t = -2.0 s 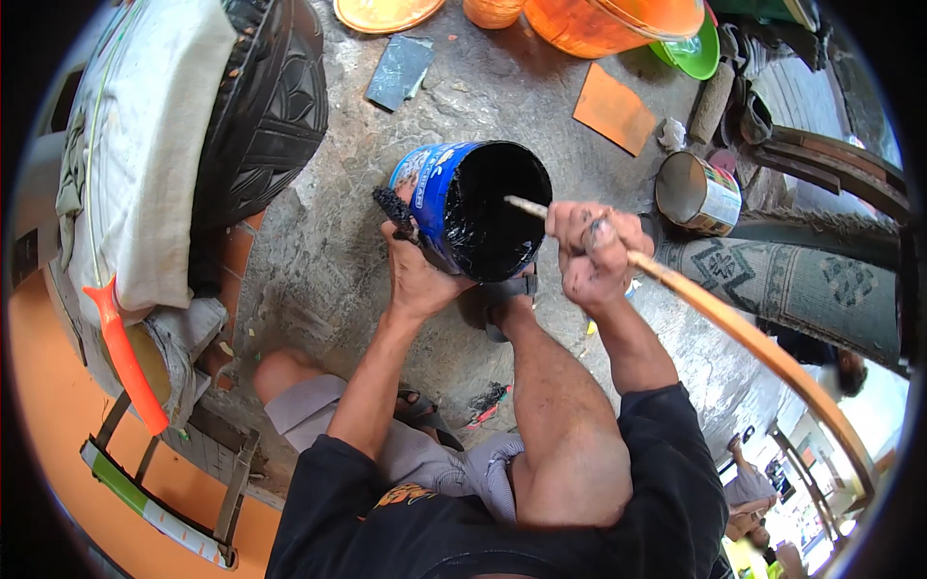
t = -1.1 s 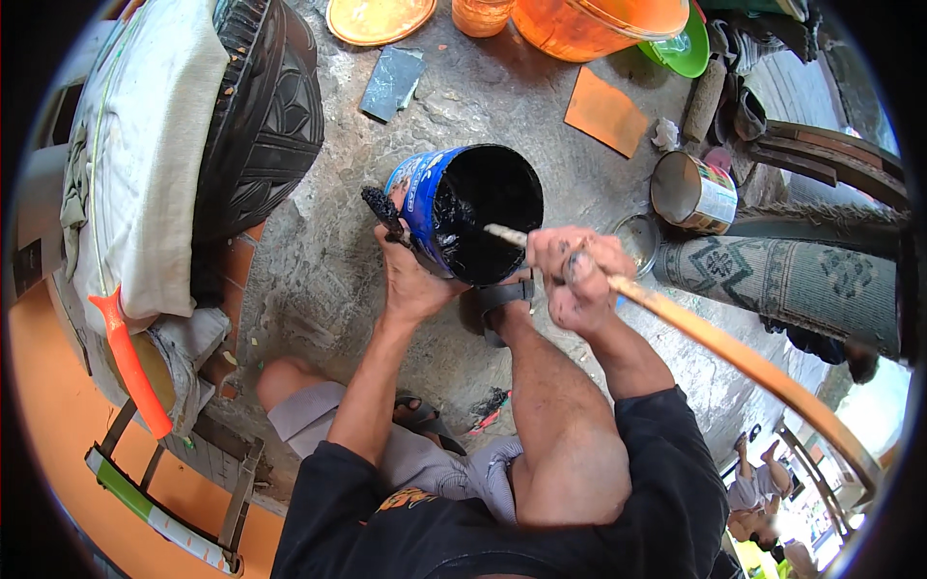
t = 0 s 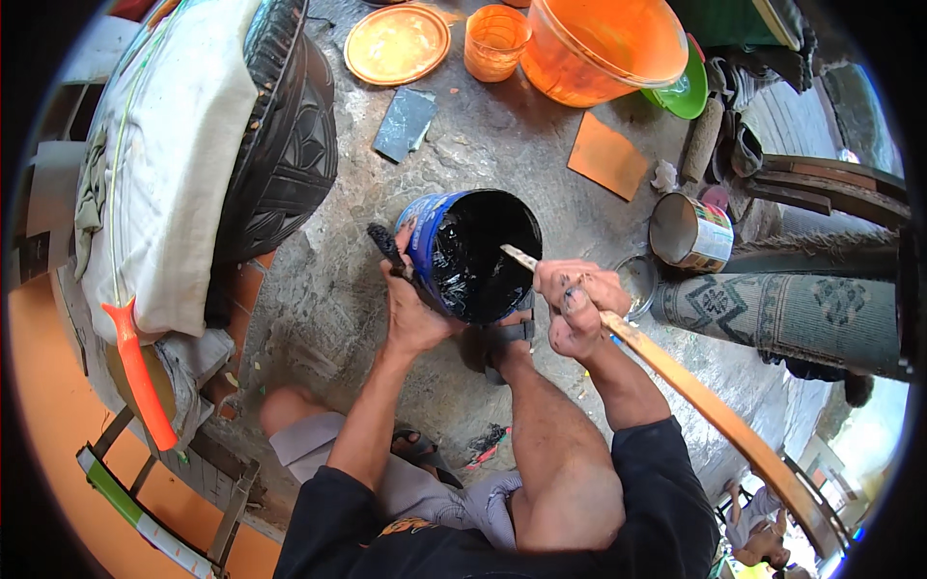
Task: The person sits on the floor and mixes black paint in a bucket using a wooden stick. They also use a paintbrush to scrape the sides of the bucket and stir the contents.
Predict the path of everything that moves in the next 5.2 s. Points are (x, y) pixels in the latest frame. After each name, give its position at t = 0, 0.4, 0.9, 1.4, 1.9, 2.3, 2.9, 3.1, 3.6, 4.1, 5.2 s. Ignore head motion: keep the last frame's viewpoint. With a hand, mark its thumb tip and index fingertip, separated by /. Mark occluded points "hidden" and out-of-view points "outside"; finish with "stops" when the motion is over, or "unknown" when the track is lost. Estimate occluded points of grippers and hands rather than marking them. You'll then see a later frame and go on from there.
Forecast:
long wooden stick: (669, 368) (652, 377) (674, 334) (667, 346) (628, 400) (661, 375) (666, 374) (669, 347) (661, 344) (656, 366) (668, 326)
small black paintbrush: (390, 250) (400, 249) (389, 250) (392, 249) (392, 248) (391, 248) (399, 246) (399, 247) (380, 242) (370, 242) (358, 248)
left hand: (485, 306)/(406, 228) (487, 308)/(412, 229) (482, 301)/(414, 222) (482, 304)/(415, 223) (483, 302)/(408, 227) (482, 307)/(410, 229) (483, 306)/(410, 230) (484, 307)/(413, 230) (475, 298)/(406, 219) (466, 304)/(396, 220) (460, 308)/(389, 227)
right hand: (565, 291)/(569, 307) (551, 333)/(566, 348) (584, 276)/(585, 302) (577, 277)/(581, 300) (526, 327)/(550, 337) (556, 337)/(565, 344) (565, 296)/(576, 316) (590, 295)/(589, 318) (539, 287)/(538, 294) (550, 280)/(539, 283) (549, 289)/(552, 308)

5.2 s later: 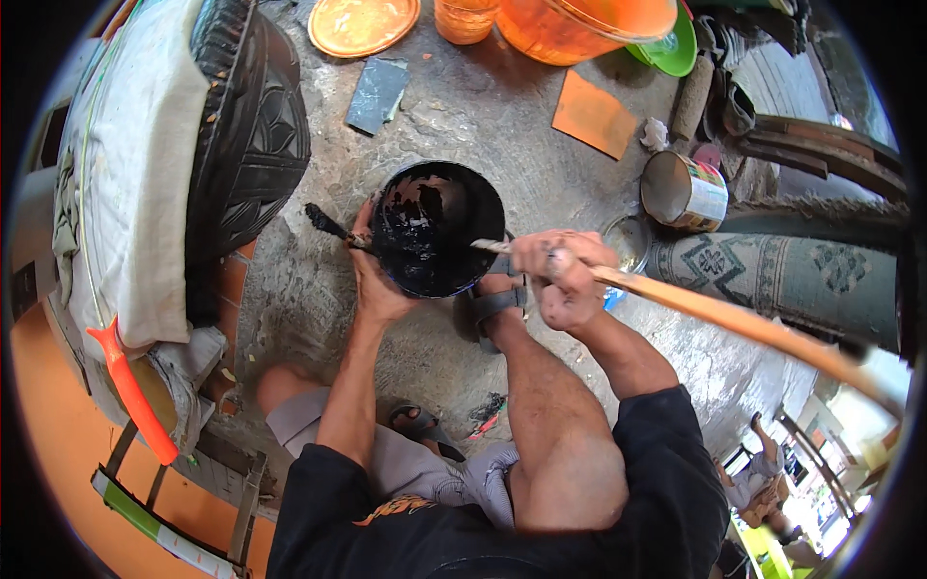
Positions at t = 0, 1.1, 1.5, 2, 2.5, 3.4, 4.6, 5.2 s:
long wooden stick: (666, 294) (622, 279) (635, 342) (619, 312) (604, 322) (614, 305) (622, 358) (635, 296)
small black paintbrush: (336, 229) (348, 218) stops
right hand: (538, 258)/(543, 277) (512, 246)/(524, 267) (523, 277)/(541, 291) (523, 280)/(534, 291) (505, 275)/(524, 284) (495, 269)/(514, 282) (518, 299)/(540, 310) (555, 255)/(567, 265)

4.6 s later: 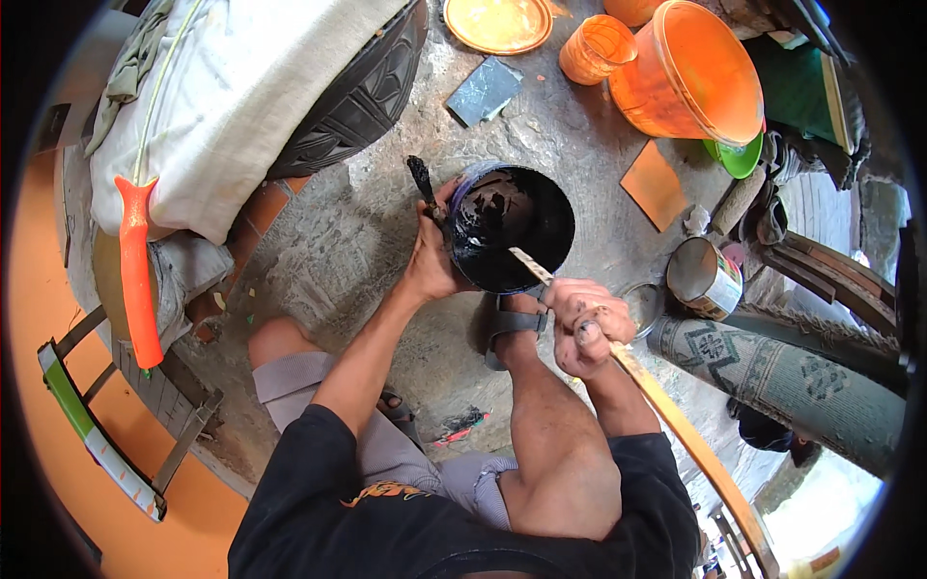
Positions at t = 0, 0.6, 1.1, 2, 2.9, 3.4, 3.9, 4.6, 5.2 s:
blue bucket of black paint: (510, 227) (508, 226) (507, 226) (530, 228) stops
long wooden stick: (652, 391) (678, 342) (690, 323) (706, 287) (719, 284) (721, 271) (720, 274) (722, 272) (716, 278)
small black paintbrush: (427, 191) (427, 190) (426, 190) (483, 220) hidden hidden hidden hidden hidden
left hand: (501, 281)/(454, 177) (500, 278)/(455, 179) (494, 281)/(447, 178) (468, 252)/(458, 243) (509, 232)/(493, 239) (513, 220)/(504, 222) (508, 232)/(507, 228) (503, 215)/(495, 217) (505, 227)/(499, 226)
right hand: (584, 316)/(590, 333) (630, 288)/(625, 301) (621, 254)/(621, 273) (605, 205)/(608, 233) (595, 192)/(598, 226) stops

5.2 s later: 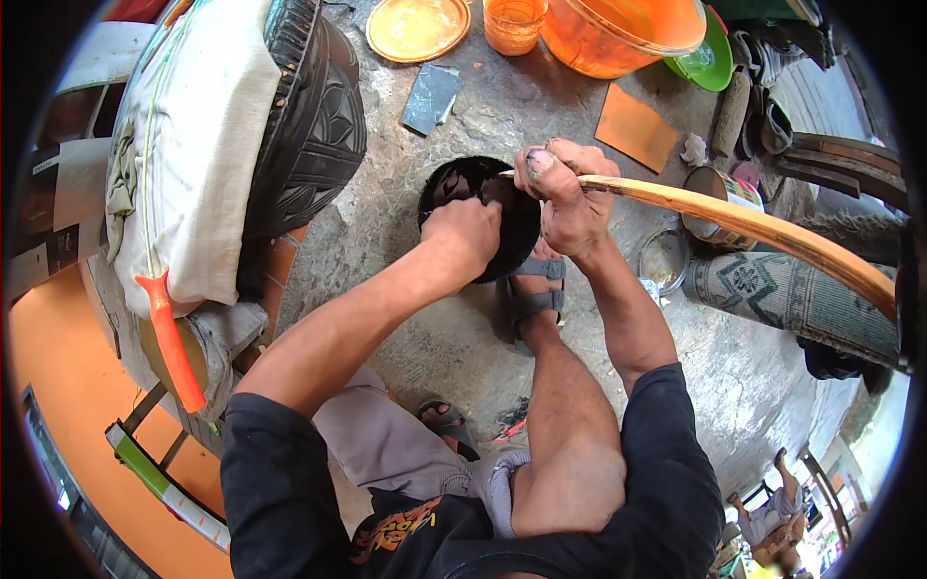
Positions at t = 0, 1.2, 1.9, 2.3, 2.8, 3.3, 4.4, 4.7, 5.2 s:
long wooden stick: (695, 204) (694, 200) (699, 207) (703, 217) (702, 221) (705, 184) (664, 257) stops
small black paintbrush: hidden hidden hidden hidden hidden (462, 243) (507, 267) (529, 267) (559, 255)
left hand: (489, 218)/(486, 218) (490, 220)/(488, 225) (484, 211)/(479, 215) (485, 224)/(485, 212) (476, 245)/(478, 238) (450, 253)/(450, 268) (513, 320)/(523, 318) (542, 327)/(544, 320) (515, 251)/(438, 187)
right hand: (525, 158)/(548, 188) (525, 158)/(546, 187) (526, 161)/(544, 190) (526, 166)/(545, 192) (541, 170)/(553, 195) (568, 169)/(553, 171) (534, 293)/(547, 300) (524, 298)/(538, 307) (573, 278)/(579, 262)

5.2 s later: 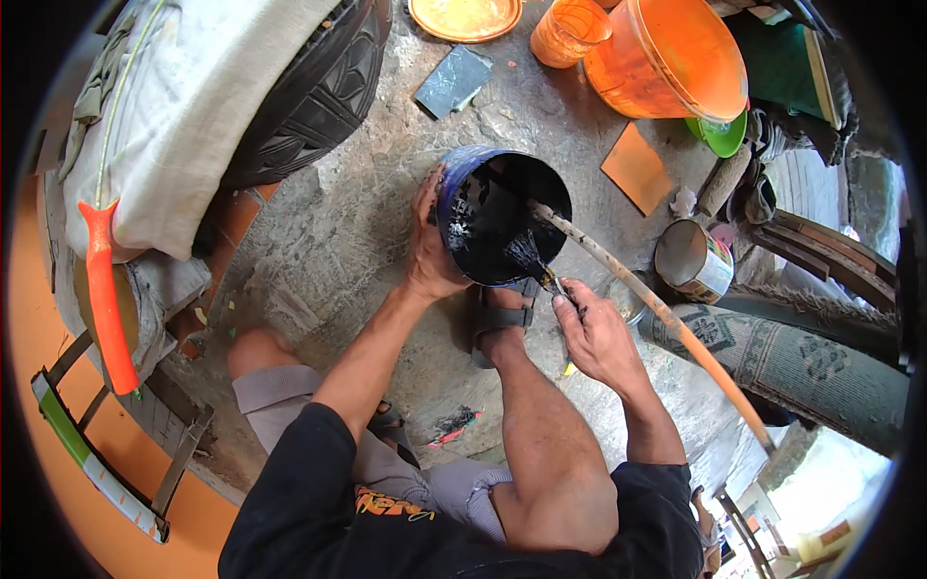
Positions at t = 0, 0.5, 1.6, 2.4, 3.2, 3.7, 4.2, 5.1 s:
blue bucket of black paint: (504, 216) (515, 204) (473, 172) (478, 172) (479, 174) (478, 172) (478, 173) (448, 167)
long wooden stick: (655, 303) (663, 278) (669, 206) (671, 203) (676, 205) (675, 197) (677, 200) (667, 155)
small black paintbrush: (546, 276) (572, 248) (567, 235) (565, 247) (558, 237) (548, 222) (549, 230) (537, 232)
left hand: (499, 262)/(442, 178) (515, 254)/(455, 173) (495, 231)/(422, 153) (495, 231)/(420, 156) (497, 229)/(423, 157) (500, 231)/(425, 157) (500, 229)/(445, 159) (491, 222)/(421, 150)
right hand: (559, 302)/(563, 287) (584, 272)/(593, 255) (589, 263)/(583, 234) (596, 284)/(575, 252) (588, 270)/(574, 244) (578, 266)/(562, 234) (581, 272)/(564, 244) (553, 252)/(547, 227)

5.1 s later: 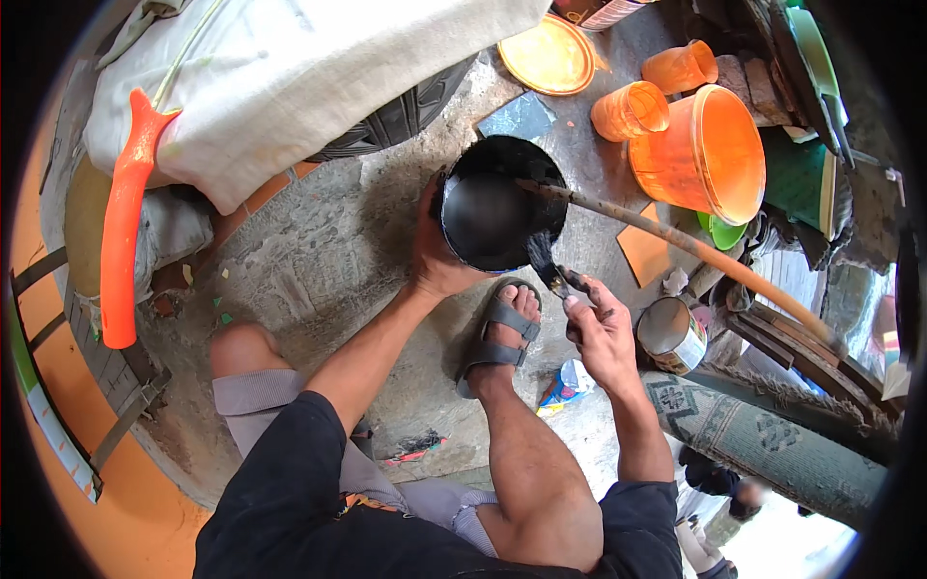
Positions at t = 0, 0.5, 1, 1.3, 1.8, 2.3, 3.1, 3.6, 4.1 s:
small black paintbrush: (558, 282) (571, 292) (578, 266) (568, 275) (561, 266) (558, 271) (576, 288) (550, 273) (565, 288)
left hand: (516, 263)/(479, 180) (515, 259)/(480, 182) (508, 259)/(457, 177) (506, 257)/(479, 184) (501, 261)/(459, 179) (506, 261)/(462, 178) (504, 259)/(463, 179) (505, 262)/(456, 178) (506, 263)/(473, 186)
right hand: (570, 303)/(566, 280) (581, 309)/(577, 289) (581, 294)/(589, 266) (585, 318)/(577, 283) (577, 312)/(568, 279) (575, 322)/(565, 284) (585, 330)/(573, 296) (568, 308)/(565, 279) (575, 312)/(576, 287)

